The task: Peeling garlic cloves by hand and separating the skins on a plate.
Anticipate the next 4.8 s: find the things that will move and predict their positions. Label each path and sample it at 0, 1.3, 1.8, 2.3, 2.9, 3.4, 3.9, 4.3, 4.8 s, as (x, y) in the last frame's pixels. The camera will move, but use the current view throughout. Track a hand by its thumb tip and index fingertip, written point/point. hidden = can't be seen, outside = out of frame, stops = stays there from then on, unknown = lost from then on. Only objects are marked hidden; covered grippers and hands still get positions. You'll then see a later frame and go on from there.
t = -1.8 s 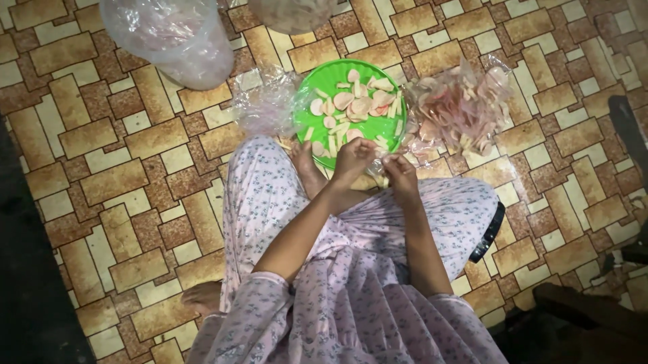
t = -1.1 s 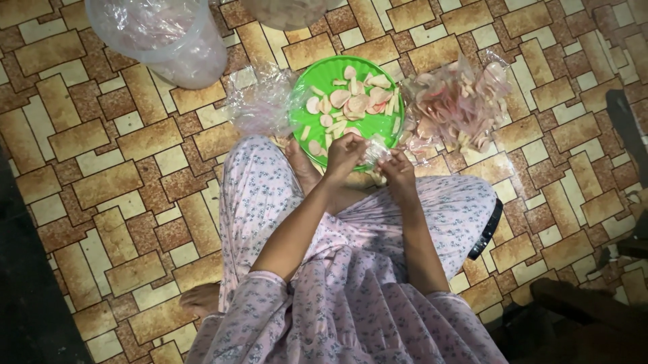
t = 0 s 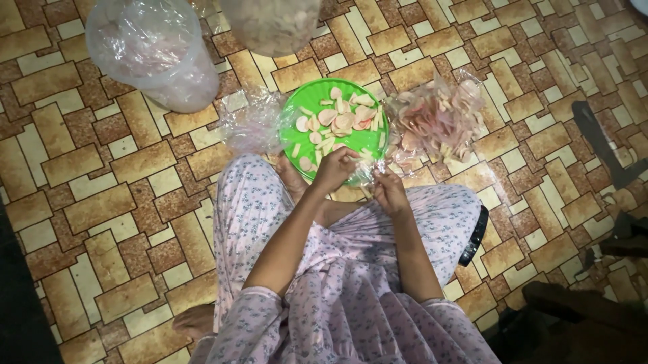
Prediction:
small clear plastic bag: (369, 169) (353, 169) (358, 174) (357, 174) (359, 173) (358, 174) (353, 172) stops
left hand: (357, 165)/(359, 157) (347, 158)/(348, 154) (357, 172)/(358, 171) (357, 174)/(353, 176) (354, 171)/(348, 173) (352, 174)/(352, 168) (349, 162)/(356, 157) (354, 168)/(359, 159) (359, 181)/(361, 168)
right hand: (375, 173)/(374, 169) (363, 170)/(363, 165) (358, 173)/(360, 170) (355, 177)/(359, 173) (364, 174)/(363, 172) (357, 177)/(359, 169) (360, 176)/(363, 167) (359, 180)/(360, 172) (359, 182)/(357, 173)

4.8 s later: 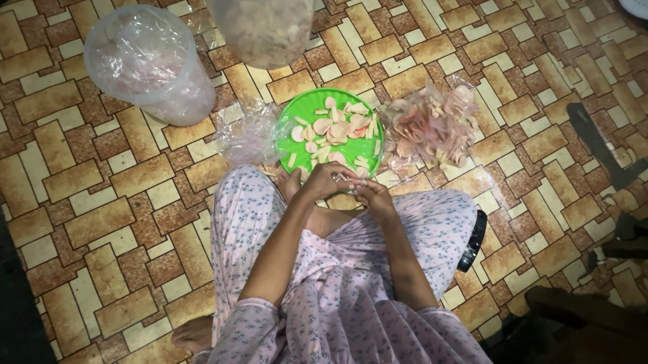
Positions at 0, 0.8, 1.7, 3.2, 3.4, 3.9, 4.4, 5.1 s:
small clear plastic bag: (347, 182) (348, 176) (312, 144) (331, 161) (344, 172) (349, 176) stops
left hand: (354, 187)/(356, 175) (342, 171)/(344, 168) (307, 139)/(305, 134) (320, 149)/(321, 147) (333, 161)/(335, 159) (343, 172)/(344, 169) stops
right hand: (355, 188)/(353, 180) (359, 183)/(357, 176) (342, 164)/(341, 159) (347, 173)/(350, 160) (360, 182)/(363, 170) (359, 182)/(360, 171) stops

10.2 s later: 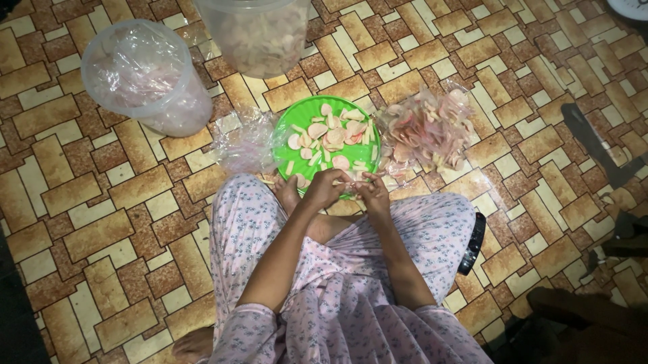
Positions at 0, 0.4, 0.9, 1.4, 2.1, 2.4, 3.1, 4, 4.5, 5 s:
small clear plastic bag: (352, 183) (352, 182) (351, 183) (333, 170) (325, 161) (324, 157) (324, 154) (337, 166) (353, 177) (353, 175)
left hand: (346, 186)/(351, 180) (346, 187)/(350, 180) (344, 185)/(348, 179) (327, 170)/(329, 162) (321, 162)/(322, 154) (316, 158)/(317, 151) (318, 158)/(319, 150) (323, 164)/(326, 157) (338, 181)/(342, 175) (341, 180)/(345, 174)
right hand: (357, 184)/(364, 173) (356, 186)/(362, 173) (357, 184)/(363, 173) (353, 183)/(357, 173) (348, 184)/(352, 169) (330, 174)/(330, 162) (328, 171)/(327, 163) (365, 178)/(369, 171) stops

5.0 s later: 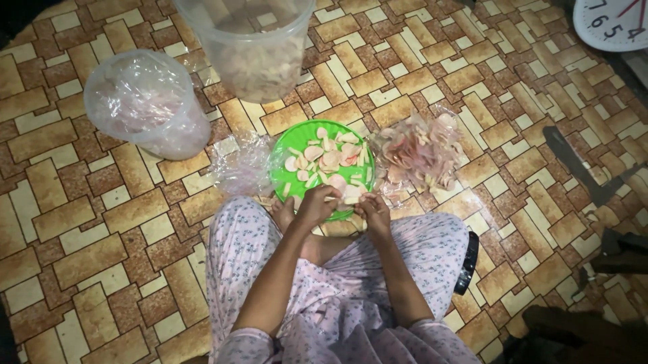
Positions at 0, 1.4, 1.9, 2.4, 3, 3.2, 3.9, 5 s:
left hand: (337, 202)/(341, 196) (342, 204)/(344, 193) (343, 207)/(346, 194) (343, 207)/(346, 194) (344, 206)/(347, 194) (345, 206)/(347, 193) (347, 211)/(351, 196) (350, 209)/(353, 198)

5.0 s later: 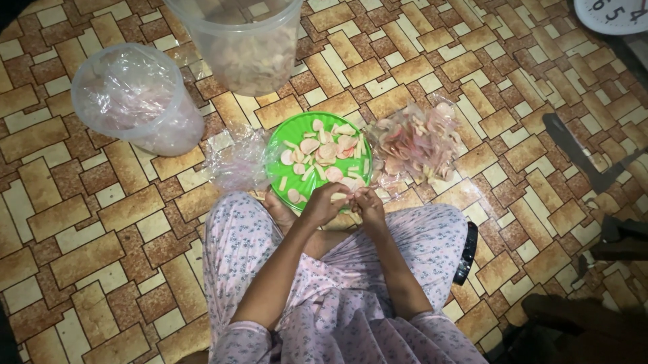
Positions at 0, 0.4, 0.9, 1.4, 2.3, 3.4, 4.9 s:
small clear plastic bag: (348, 194) (349, 191) (347, 189) (297, 166) (307, 164) (340, 189) (343, 189)
left hand: (348, 202)/(351, 191) (348, 200)/(349, 192) (341, 195)/(343, 187) (292, 163)/(289, 156) (298, 162)/(295, 153) (331, 189)/(335, 176) (333, 193)/(336, 182)
right hand: (355, 192)/(356, 190) (348, 197)/(356, 187) (347, 197)/(352, 186) (353, 194)/(355, 186) (323, 180)/(325, 172) (355, 195)/(352, 189) (351, 197)/(349, 189)

